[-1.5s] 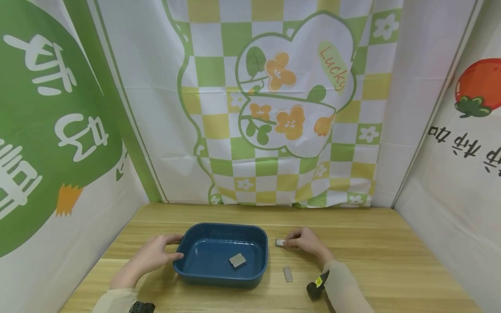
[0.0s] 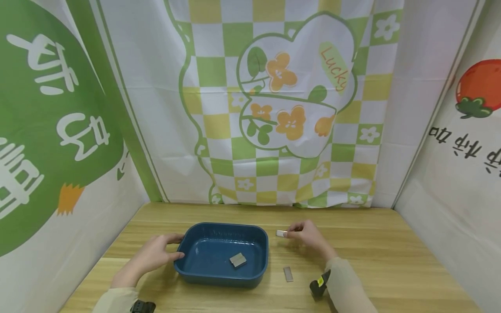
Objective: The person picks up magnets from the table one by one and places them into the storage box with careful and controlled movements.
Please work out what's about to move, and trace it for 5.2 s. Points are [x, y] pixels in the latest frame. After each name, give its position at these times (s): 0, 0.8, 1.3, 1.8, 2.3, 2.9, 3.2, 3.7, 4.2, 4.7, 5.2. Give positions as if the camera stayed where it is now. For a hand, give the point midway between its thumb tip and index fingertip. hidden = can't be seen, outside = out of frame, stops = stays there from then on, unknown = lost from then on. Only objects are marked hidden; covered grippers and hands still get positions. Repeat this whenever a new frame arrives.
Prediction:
small rectangular silver magnet: [282, 233] [276, 228] [271, 226] [265, 225] [259, 225] [252, 226] [250, 226] [245, 227] [239, 229] [235, 229] [231, 229]
right hand: [278, 233] [271, 227] [266, 225] [261, 224] [256, 224] [250, 224] [247, 225] [242, 225] [237, 226] [233, 225] [229, 226]

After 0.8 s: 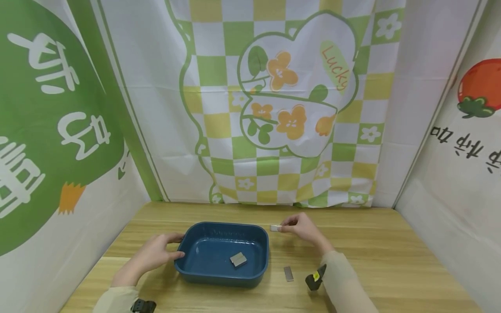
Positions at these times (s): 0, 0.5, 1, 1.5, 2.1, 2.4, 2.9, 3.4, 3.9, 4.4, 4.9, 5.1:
small rectangular silver magnet: [276, 228] [271, 226] [266, 224] [259, 225] [253, 226] [250, 226] [245, 227] [240, 228] [236, 228] [231, 228] [228, 228] [226, 227]
right hand: [272, 227] [267, 224] [262, 224] [256, 223] [251, 224] [248, 224] [242, 224] [237, 225] [234, 225] [230, 225] [225, 223] [223, 223]

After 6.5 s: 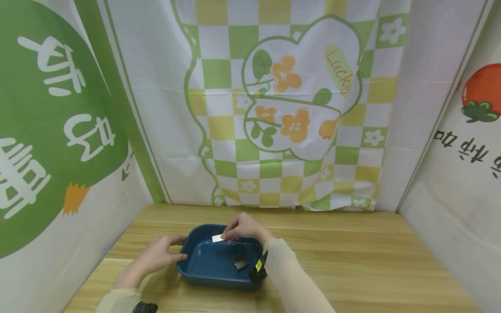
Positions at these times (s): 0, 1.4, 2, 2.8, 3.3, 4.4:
small rectangular silver magnet: [218, 238] [212, 259] stops
right hand: [216, 235] [226, 231] [232, 229] [244, 227] [251, 227] [266, 235]

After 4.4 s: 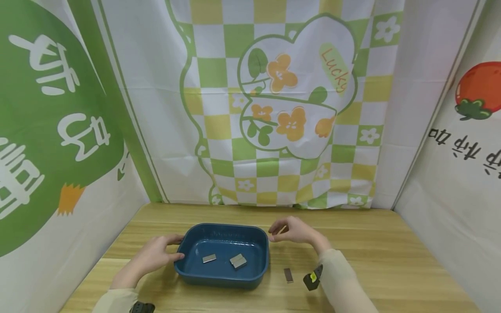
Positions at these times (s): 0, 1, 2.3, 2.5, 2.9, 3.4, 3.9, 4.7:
right hand: [263, 234] [272, 246] [278, 262] [278, 263] [278, 264] [279, 264] [282, 263] [287, 268]

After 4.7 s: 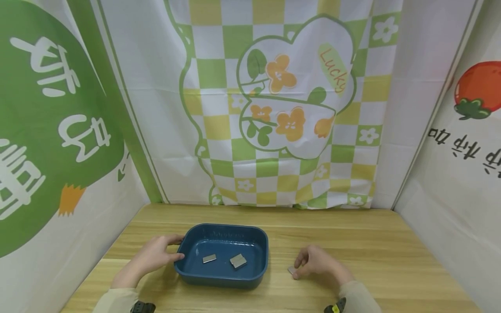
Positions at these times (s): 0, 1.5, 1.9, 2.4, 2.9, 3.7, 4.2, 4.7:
small rectangular silver magnet: [294, 273] [295, 272] [294, 272] [294, 271] [295, 269] [293, 260] [291, 256] [288, 253]
right hand: [287, 268] [291, 269] [291, 269] [292, 268] [292, 266] [290, 257] [289, 253] [285, 249]

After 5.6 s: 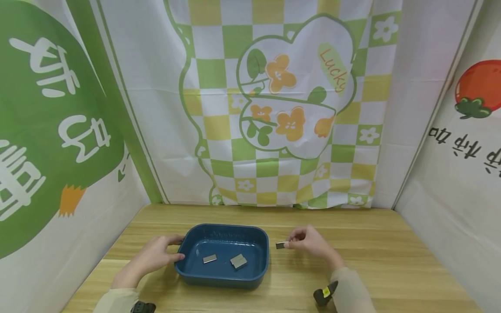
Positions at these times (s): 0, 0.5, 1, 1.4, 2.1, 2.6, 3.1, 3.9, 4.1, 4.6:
small rectangular silver magnet: [281, 245] [275, 240] [267, 234] [262, 232] [258, 231] [254, 231] [249, 231] [239, 231] [237, 233] [233, 234]
right hand: [279, 242] [272, 238] [264, 234] [259, 231] [255, 230] [251, 229] [246, 229] [236, 228] [235, 229] [230, 230]

